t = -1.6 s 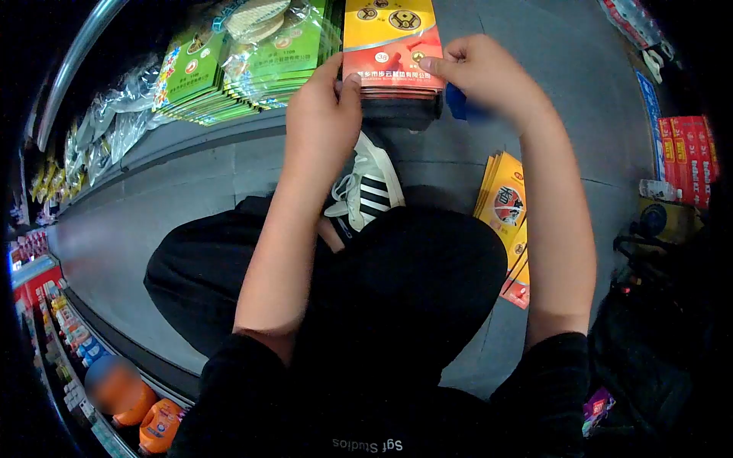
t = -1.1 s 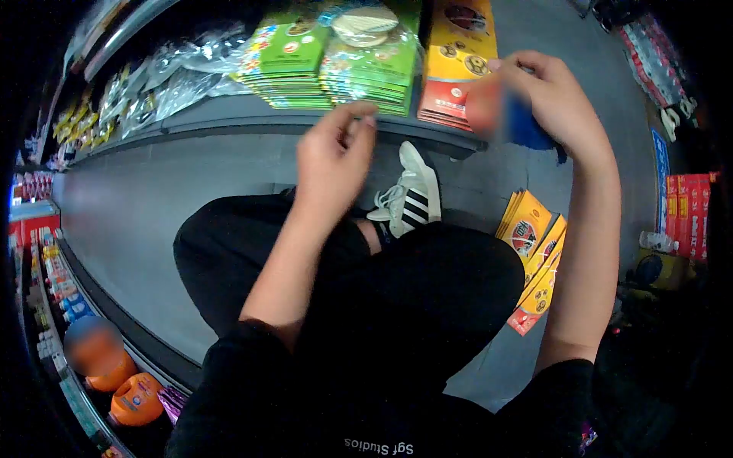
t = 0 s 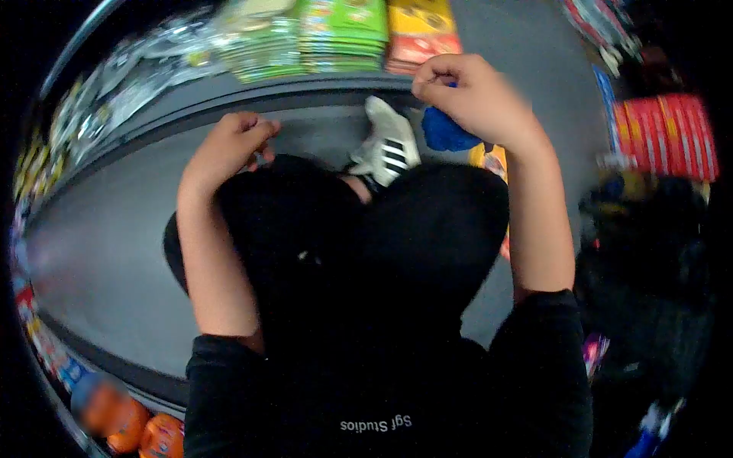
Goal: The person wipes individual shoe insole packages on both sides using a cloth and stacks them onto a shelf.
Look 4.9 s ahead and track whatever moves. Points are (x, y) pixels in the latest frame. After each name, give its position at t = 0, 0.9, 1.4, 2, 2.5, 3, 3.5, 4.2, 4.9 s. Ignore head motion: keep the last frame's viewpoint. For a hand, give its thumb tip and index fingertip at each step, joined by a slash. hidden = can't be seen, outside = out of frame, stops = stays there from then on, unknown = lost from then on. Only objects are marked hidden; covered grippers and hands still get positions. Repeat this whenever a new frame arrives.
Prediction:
blue cloth: (448, 129) (491, 217) (562, 228) (456, 238) (544, 152) (408, 303) (509, 194) (443, 215) (449, 222)
yellow and red insole package: (494, 166) (470, 186) (543, 194) (372, 177) (425, 185) (413, 176) (423, 182) (418, 188) (431, 193)
left hand: (278, 123)/(275, 136) (482, 170)/(476, 168) (526, 150)/(518, 146) (301, 144)/(414, 114) (387, 169)/(467, 138) (372, 160)/(448, 130) (389, 160)/(443, 134) (388, 167)/(434, 142) (411, 170)/(463, 155)
right hand: (428, 86)/(424, 85) (491, 195)/(495, 202) (567, 202)/(560, 196) (442, 186)/(430, 177) (548, 165)/(559, 126) (423, 311)/(407, 308) (499, 202)/(512, 177) (447, 231)/(439, 214) (443, 242)/(434, 221)

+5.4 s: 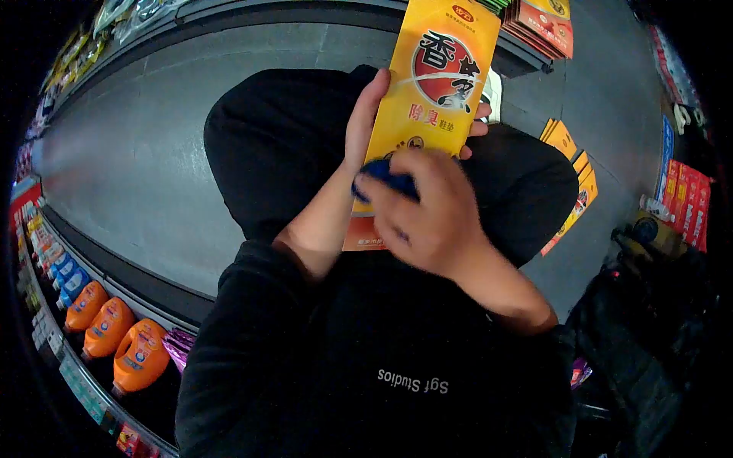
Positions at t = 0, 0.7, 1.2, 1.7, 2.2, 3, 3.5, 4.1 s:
blue cloth: (385, 182) (417, 148) (456, 223) (462, 229) (403, 197) (494, 211) (376, 257) (386, 226)
yellow and red insole package: (421, 123) (410, 125) (352, 104) (376, 90) (317, 69) (354, 79) (334, 80) (343, 86)
left hand: (382, 61)/(468, 77) (373, 60)/(433, 59) (267, 46)/(385, 11) (281, 101)/(406, 47) (284, 127)/(400, 23) (291, 106)/(396, 30) (280, 117)/(372, 27) (321, 105)/(386, 25)
right hand: (383, 206)/(363, 180) (409, 167)/(392, 132) (442, 234)/(441, 203) (450, 194)/(449, 176) (398, 214)/(397, 186) (479, 200)/(495, 169) (376, 268)/(358, 251) (391, 240)/(373, 219)

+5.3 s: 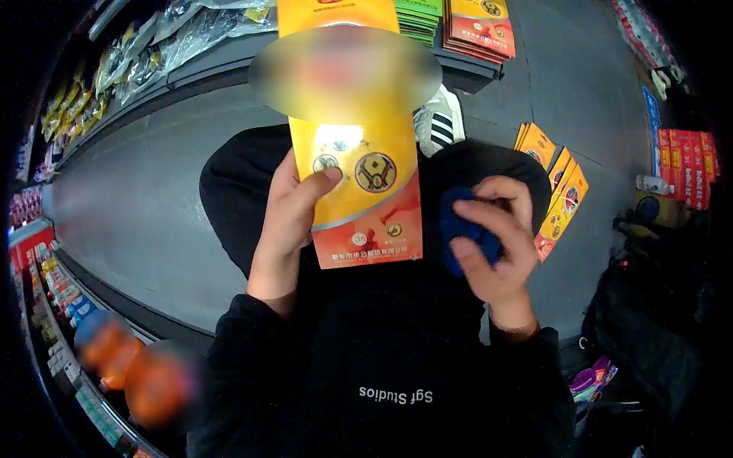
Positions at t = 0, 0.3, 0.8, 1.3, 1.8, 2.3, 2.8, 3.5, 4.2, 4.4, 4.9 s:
blue cloth: (467, 230) (428, 210) (538, 97) (488, 209) (511, 138) (461, 120) (432, 110) (537, 182) (484, 146) (571, 118) (486, 150)
yellow and red insole package: (353, 120) (382, 134) (407, 178) (428, 180) (399, 196) (401, 204) (403, 227) (396, 203) (418, 212) (407, 209) (411, 214)
left hand: (334, 169)/(334, 134) (359, 195)/(363, 158) (368, 245)/(377, 207) (379, 225)/(390, 186) (405, 173)/(385, 125) (400, 184)/(395, 132) (413, 197)/(415, 145) (397, 186)/(384, 138) (426, 202)/(425, 156) (407, 199)/(401, 152) (415, 203)/(412, 155)
right hand: (451, 237)/(461, 197) (394, 237)/(385, 201) (561, 61)/(553, 44) (477, 162)/(469, 135) (514, 133)/(528, 102) (456, 115)/(465, 93) (420, 132)/(415, 107) (555, 176)/(565, 149) (459, 126)/(479, 119) (582, 84)/(577, 75) (469, 145)/(473, 115)

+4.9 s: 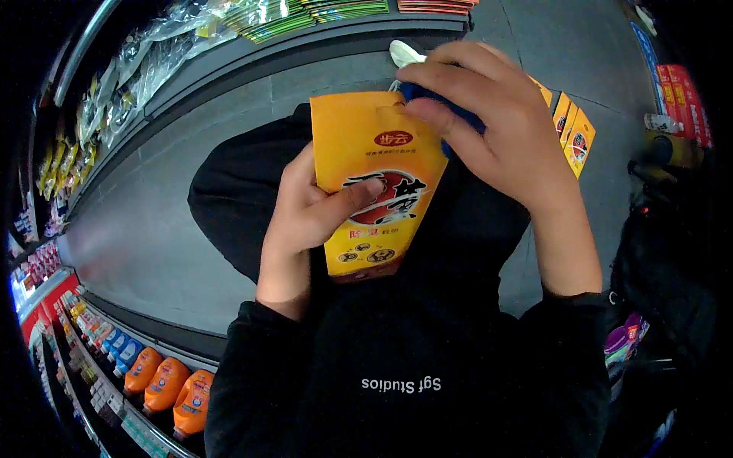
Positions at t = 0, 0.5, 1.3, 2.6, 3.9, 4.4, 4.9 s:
blue cloth: (444, 109) (446, 122) (490, 93) (447, 120) (371, 141) (497, 16) (425, 93)
yellow and red insole package: (378, 197) (362, 189) (363, 189) (374, 187) (412, 211) (424, 186) (430, 191)
left hand: (379, 185)/(367, 133) (360, 165)/(333, 110) (359, 164)/(332, 113) (371, 156)/(344, 106) (424, 180)/(417, 178) (416, 182)/(410, 182) (423, 189)/(417, 186)
right hand: (423, 108)/(420, 72) (441, 133)/(435, 91) (488, 67)/(481, 21) (432, 91)/(427, 84) (394, 136)/(380, 120) outside (398, 76)/(405, 80)

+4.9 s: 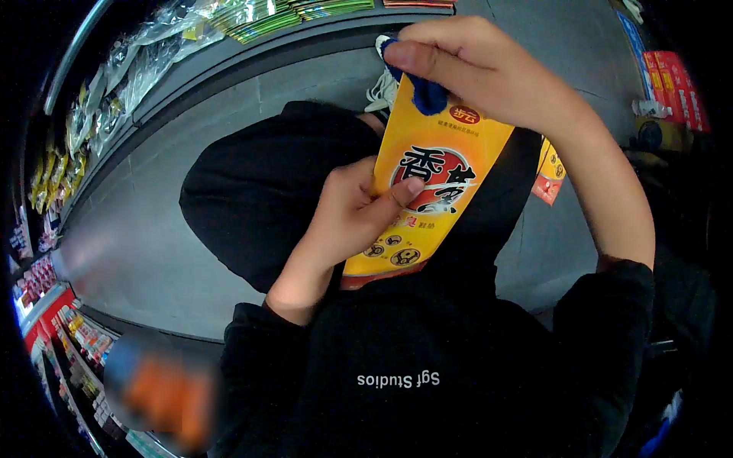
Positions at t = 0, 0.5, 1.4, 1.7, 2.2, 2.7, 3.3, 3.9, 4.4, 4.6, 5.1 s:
blue cloth: (420, 86) (489, 39) (439, 56) (547, 70) (410, 193) (444, 180) (458, 143) (451, 159) (434, 221) (398, 250) (546, 165)
yellow and red insole package: (427, 183) (412, 182) (396, 188) (386, 184) (350, 119) (323, 182) (306, 183) (294, 189) (286, 174) (313, 141) (512, 30)
left hand: (421, 181)/(413, 180) (399, 181)/(396, 175) (388, 184)/(368, 126) (373, 181)/(357, 140) (374, 156)/(288, 100) (234, 152)/(346, 107) (211, 145)/(304, 89) (192, 146)/(275, 81) (193, 134)/(253, 97) (240, 65)/(279, 64) (460, 96)/(462, 84)
right hand: (395, 70)/(400, 73) outside (441, 54)/(420, 40) (554, 45)/(552, 24) (386, 184)/(396, 172) (462, 176)/(436, 116) (476, 124)/(465, 81) (476, 131)/(449, 99) (402, 240)/(418, 203) (370, 281)/(400, 235) (553, 95)/(541, 93)

